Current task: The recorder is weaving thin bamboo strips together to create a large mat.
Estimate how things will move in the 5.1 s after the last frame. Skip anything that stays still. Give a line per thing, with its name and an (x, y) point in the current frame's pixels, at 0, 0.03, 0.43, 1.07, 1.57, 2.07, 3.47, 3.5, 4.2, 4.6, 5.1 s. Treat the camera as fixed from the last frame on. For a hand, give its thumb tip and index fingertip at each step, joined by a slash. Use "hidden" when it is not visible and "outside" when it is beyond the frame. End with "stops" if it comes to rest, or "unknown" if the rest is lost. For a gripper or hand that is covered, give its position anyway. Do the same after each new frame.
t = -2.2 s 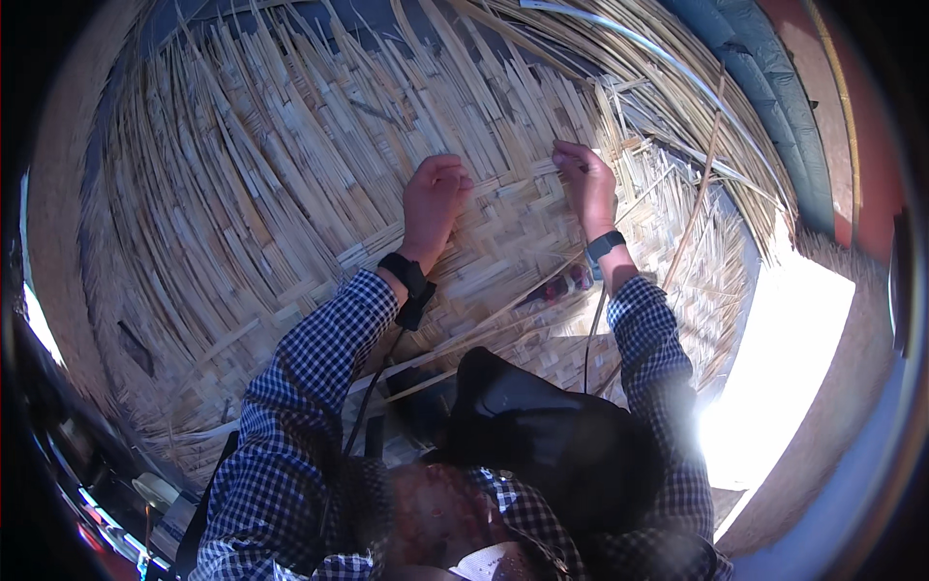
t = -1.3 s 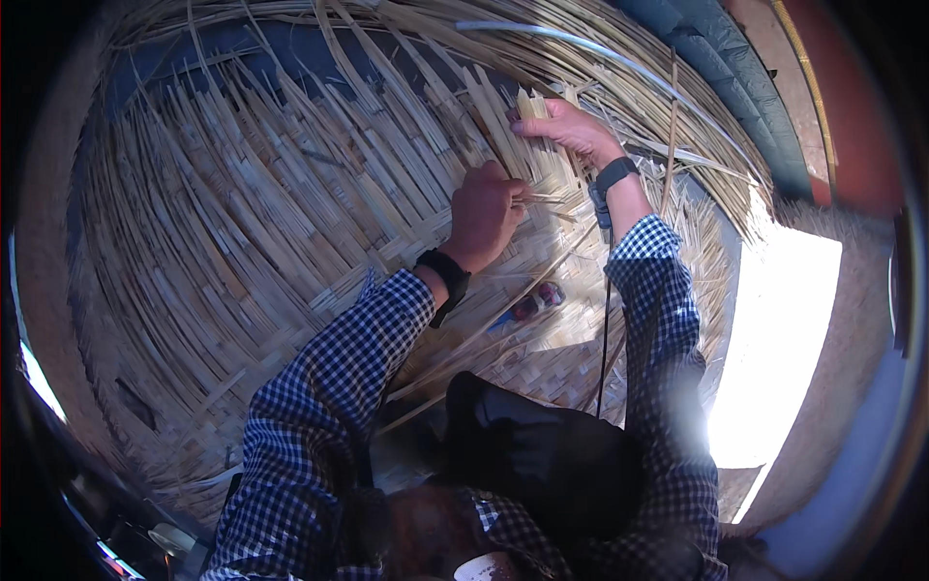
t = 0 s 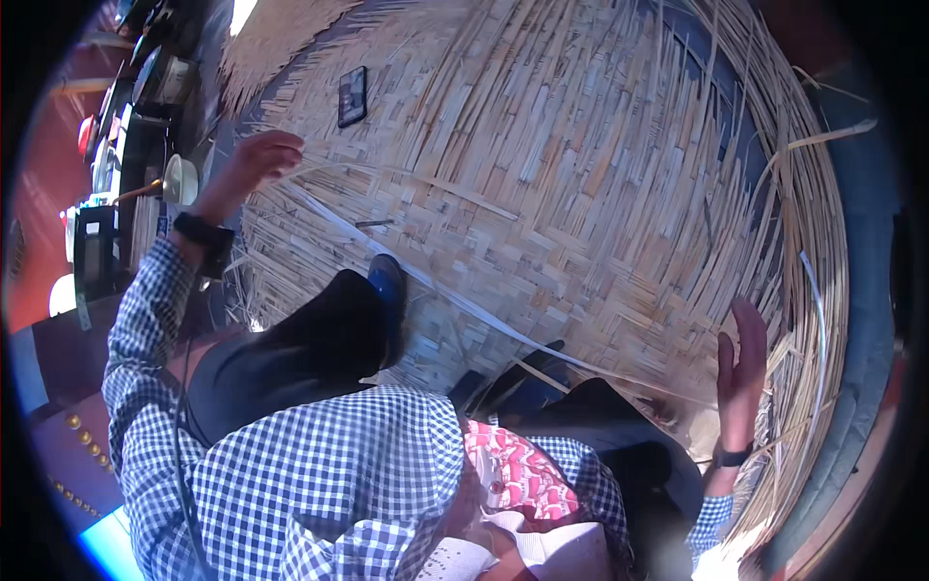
long thin bamboo strip: (414, 179) (414, 179) (420, 185) (449, 86) (444, 157) hidden hidden hidden hidden hidden hidden
bunch of bamboo strips: hidden hidden hidden hidden hidden (533, 136) (473, 106) (462, 108) (418, 105) (415, 101) hidden
left hand: (288, 150)/(299, 140) (311, 167)/(321, 159) (402, 167)/(410, 166) (440, 112)/(472, 104) (463, 109)/(488, 129) (507, 183)/(518, 176) (439, 157)/(458, 145) (431, 148)/(452, 136) (402, 125)/(413, 126) (400, 159)/(413, 144) (334, 168)/(343, 180)
right hand: (730, 344)/(745, 313) (727, 345)/(733, 310) (574, 309)/(564, 275) (729, 334)/(749, 233) (502, 235)/(505, 232) (520, 223)/(527, 226) (476, 195)/(477, 188) (477, 197)/(478, 189) (422, 190)/(433, 190) (433, 186)/(437, 184) (465, 249)/(470, 236)

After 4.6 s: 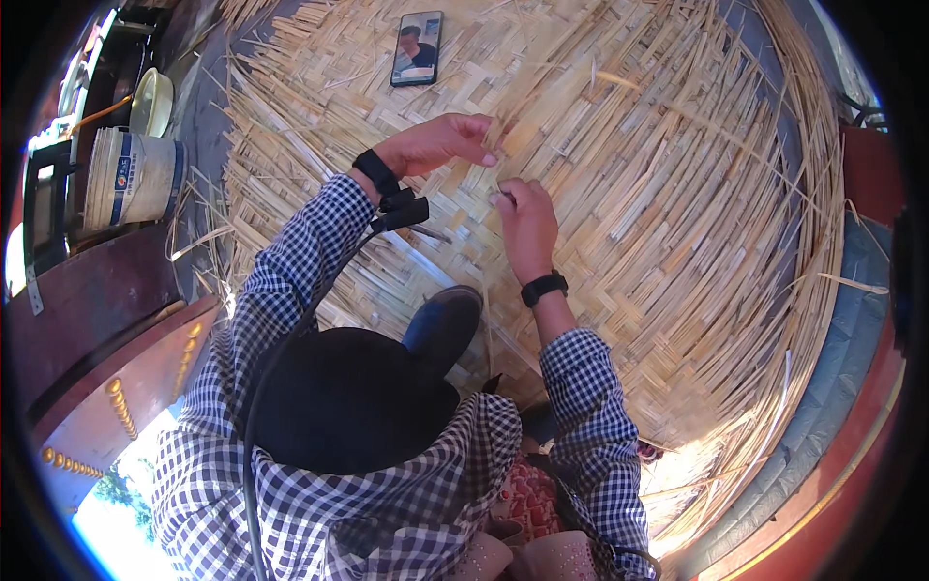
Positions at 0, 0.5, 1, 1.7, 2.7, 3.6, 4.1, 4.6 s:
bunch of bamboo strips: (530, 94) hidden hidden hidden (575, 111) (601, 132) hidden hidden
long thin bamboo strip: hidden (264, 115) (490, 271) (458, 200) hidden hidden hidden hidden
long pale bamboo strip: hidden hidden hidden hidden hidden hidden (435, 123) (417, 88)
left hand: (491, 162)/(507, 145) (389, 140)/(393, 154) (443, 239)/(465, 269) (459, 205)/(465, 192) (520, 156)/(531, 148) (555, 121)/(578, 118) (464, 141)/(458, 132) (418, 90)/(438, 96)
right hand: (509, 197)/(513, 196) (531, 282)/(537, 268) (585, 339)/(588, 331) (572, 348)/(578, 335) (600, 172)/(604, 166) (573, 200)/(560, 188) (583, 251)/(586, 239) (499, 173)/(499, 154)

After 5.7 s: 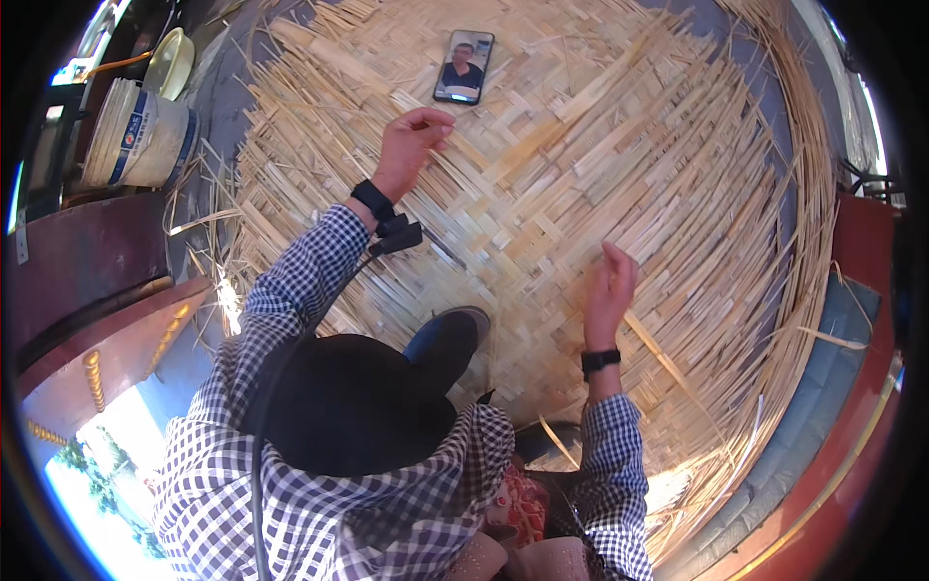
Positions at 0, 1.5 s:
left hand: (449, 129)/(452, 120) (488, 126)/(502, 91)
right hand: (603, 267)/(608, 248) (582, 290)/(592, 277)

